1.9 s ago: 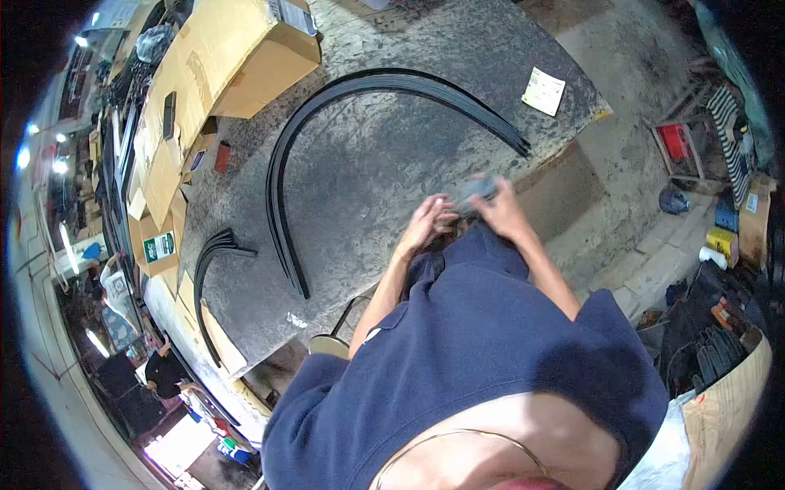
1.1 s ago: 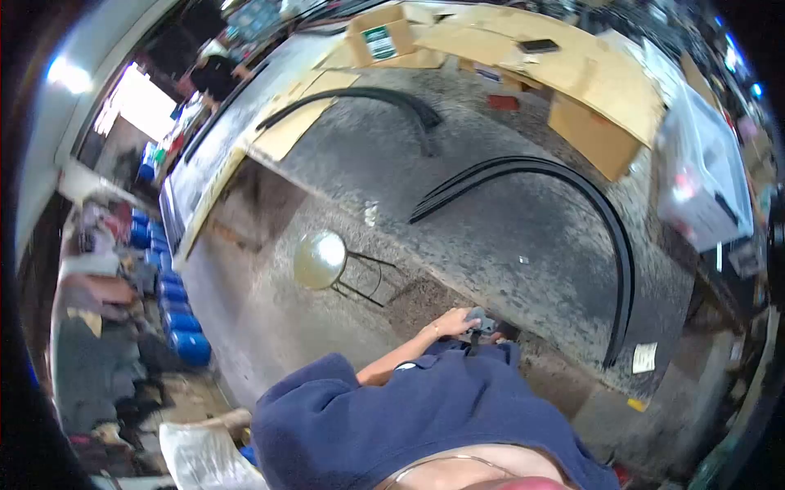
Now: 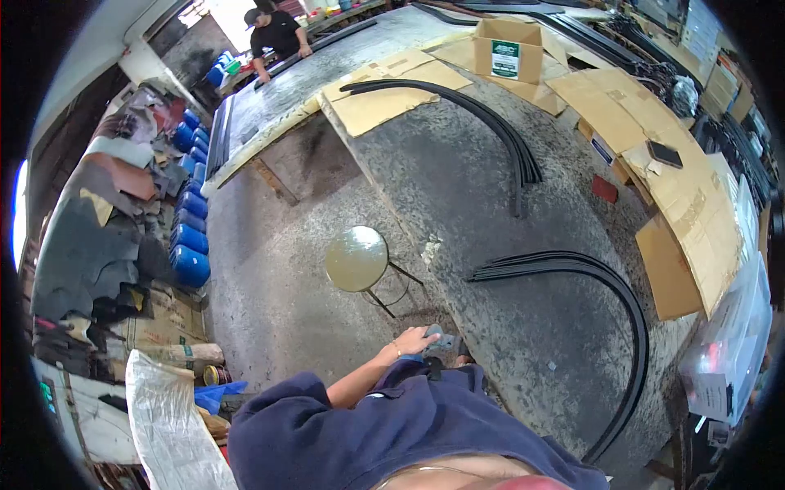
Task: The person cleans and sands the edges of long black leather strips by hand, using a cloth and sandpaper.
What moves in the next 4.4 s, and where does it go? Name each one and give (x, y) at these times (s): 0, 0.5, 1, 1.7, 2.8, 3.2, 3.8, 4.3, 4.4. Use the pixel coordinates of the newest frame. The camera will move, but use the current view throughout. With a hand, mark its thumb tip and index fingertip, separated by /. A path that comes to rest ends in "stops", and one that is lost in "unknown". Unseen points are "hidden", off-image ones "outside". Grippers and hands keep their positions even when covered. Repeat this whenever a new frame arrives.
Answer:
grey cloth: (440, 339) (430, 316) (469, 251) (505, 225) (511, 219) (485, 223) (409, 287) (419, 279) (395, 271)
long black leather strip: (464, 103) (464, 103) (464, 103) (464, 103) (481, 117) (471, 113) (424, 152) (414, 185) (412, 191)
left hand: (439, 336)/(431, 336) (433, 308)/(425, 309) (480, 236)/(473, 237) (513, 210)/(505, 211) (515, 208)/(515, 214) (489, 211)/(485, 214) (412, 270)/(414, 276) (379, 268)/(384, 273) (384, 275)/(389, 279)
right hand: (536, 391)/(531, 404) (513, 386)/(506, 400) (476, 392)/(466, 402) (522, 389)/(510, 398) (516, 399)/(505, 406) (518, 390)/(509, 399) (443, 323)/(447, 329) (414, 281)/(424, 274) (390, 271)/(394, 267)

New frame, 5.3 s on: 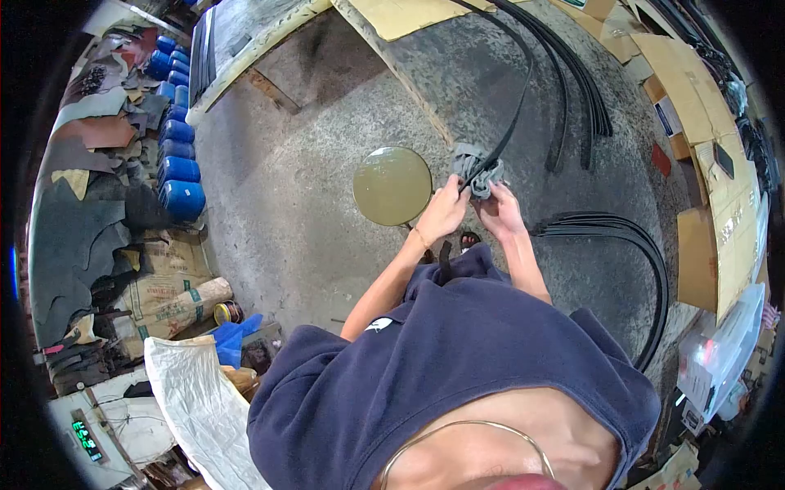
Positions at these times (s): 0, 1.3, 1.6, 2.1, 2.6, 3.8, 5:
grey cloth: (476, 168) (316, 177) (427, 93) (328, 124) (300, 170) (598, 118) (391, 253)
long black leather strip: (525, 88) (333, 160) (362, 179) (333, 189) (319, 219) (493, 192) (463, 138)
left hand: (467, 191)/(459, 186) (341, 222)/(348, 231) (291, 290)/(286, 292) (298, 244)/(300, 256) (311, 236)/(317, 247) (428, 247)/(427, 261) (496, 73)/(507, 100)
right hand: (495, 176)/(480, 172) (322, 153)/(325, 163) (439, 80)/(432, 90) (347, 109)/(346, 121) (308, 147)/(312, 147) (628, 92)/(599, 111) (419, 240)/(393, 229)

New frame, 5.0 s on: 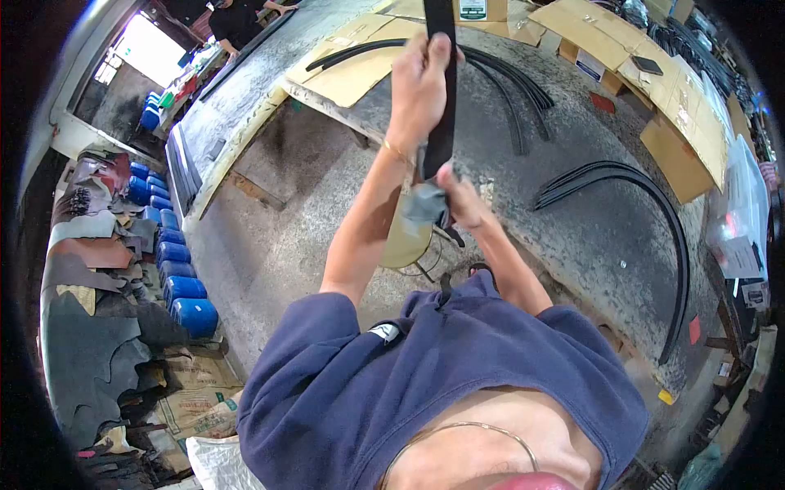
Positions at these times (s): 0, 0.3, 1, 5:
grey cloth: (426, 203) (398, 255) (573, 332) (627, 452)
long black leather strip: (442, 122) (422, 169) (583, 214) (699, 356)
left hand: (444, 37)/(456, 57) (387, 20)/(401, 29) (760, 248)/(723, 278) unknown
right hand: (443, 169)/(419, 194) (401, 259)/(389, 245) (582, 323)/(580, 291) (644, 439)/(662, 426)

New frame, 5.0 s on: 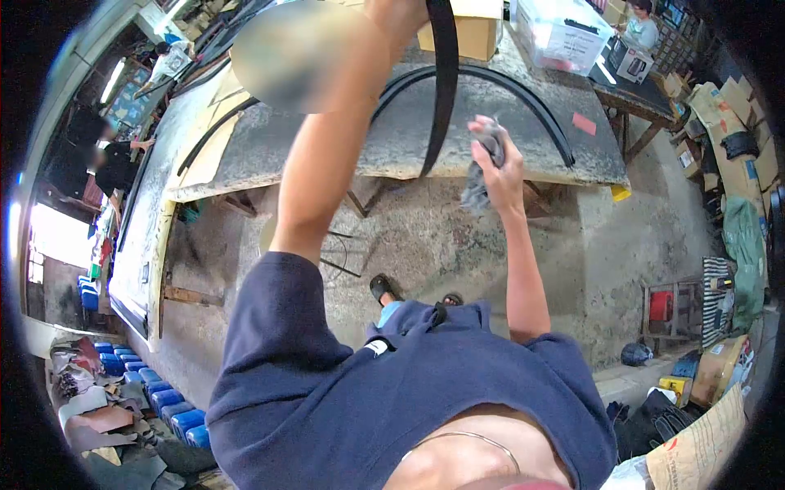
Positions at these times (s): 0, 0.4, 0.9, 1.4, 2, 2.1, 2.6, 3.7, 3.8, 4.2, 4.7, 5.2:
grey cloth: (482, 169) (436, 162) (466, 212) (509, 190) (547, 170) (546, 159) (533, 138) (569, 132) (537, 98) (494, 131) (390, 145) (447, 142)
long black leather strip: (445, 61) (427, 88) (441, 82) (435, 79) (430, 76) (428, 70) (435, 70) (490, 57) (497, 54) (505, 71) (495, 72) hidden
right hand: (464, 136)/(471, 115) (419, 162)/(433, 146) (452, 209)/(460, 206) unknown

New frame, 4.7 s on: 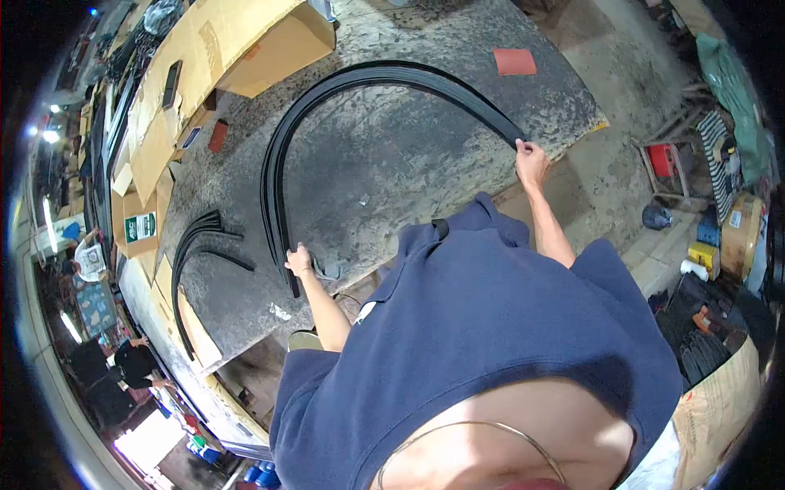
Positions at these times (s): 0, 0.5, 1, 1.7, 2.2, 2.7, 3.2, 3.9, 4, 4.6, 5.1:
grey cloth: (324, 268) (375, 250) (373, 275) (356, 321) (420, 191) (450, 149) stops
bundle of black leather strips: (356, 73) (336, 81) (296, 111) (315, 96) (346, 78) (365, 77) (368, 74) (358, 75) (356, 74) (346, 96) (347, 101)
left hand: (301, 242)/(292, 251) (379, 244)/(372, 244) (366, 276)/(361, 276) (353, 317)/(349, 315) (427, 182)/(423, 179) (494, 147)/(495, 128) (505, 123)/(510, 95) (489, 117)/(479, 91) (485, 116)/(475, 90) (462, 101)/(465, 82) (483, 107)/(474, 80)
right hand: (520, 143)/(526, 145) (513, 145)/(524, 145) (517, 146)/(522, 143) (513, 159)/(500, 138) (525, 151)/(528, 131) (538, 122)/(542, 99) (521, 114)/(534, 94) unknown

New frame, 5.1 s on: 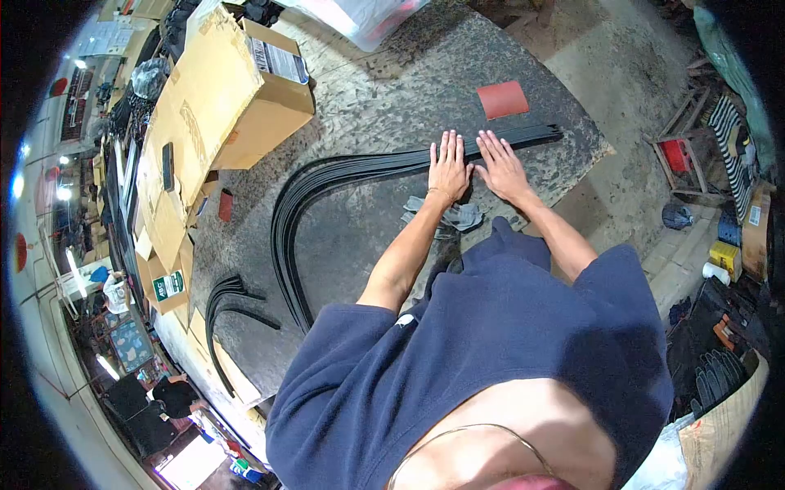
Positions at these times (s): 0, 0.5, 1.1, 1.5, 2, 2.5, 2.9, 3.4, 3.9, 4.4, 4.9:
grey cloth: (446, 217) (446, 217) (446, 217) (446, 217) (446, 217) (446, 217) (432, 217) (316, 321) (308, 362) (329, 388) (339, 391)
bundle of black leather strips: (337, 169) (335, 170) (340, 169) (332, 169) (319, 176) (307, 184) (287, 220) stops
long black leather strip: (215, 316) (215, 316) (215, 316) (215, 316) (215, 316) (215, 316) (215, 316) (215, 318) (227, 353) (236, 361) (237, 366)
left hand: (472, 165)/(458, 136) (474, 166)/(459, 137) (474, 165)/(459, 137) (470, 167)/(459, 137) (402, 231)/(384, 221) (322, 199)/(310, 199) (265, 299)/(260, 304) (270, 330)/(267, 333) (311, 380)/(312, 378) (344, 405)/(344, 401) (353, 420)/(363, 417)
right hand: (480, 165)/(484, 136) (524, 152)/(540, 125) (494, 169)/(511, 138) (482, 168)/(482, 141) (493, 161)/(509, 141) (460, 201)/(460, 185) (446, 234)/(445, 208) (314, 328)/(309, 318) (303, 366)/(308, 369) (334, 399)/(330, 392) (331, 395)/(341, 396)

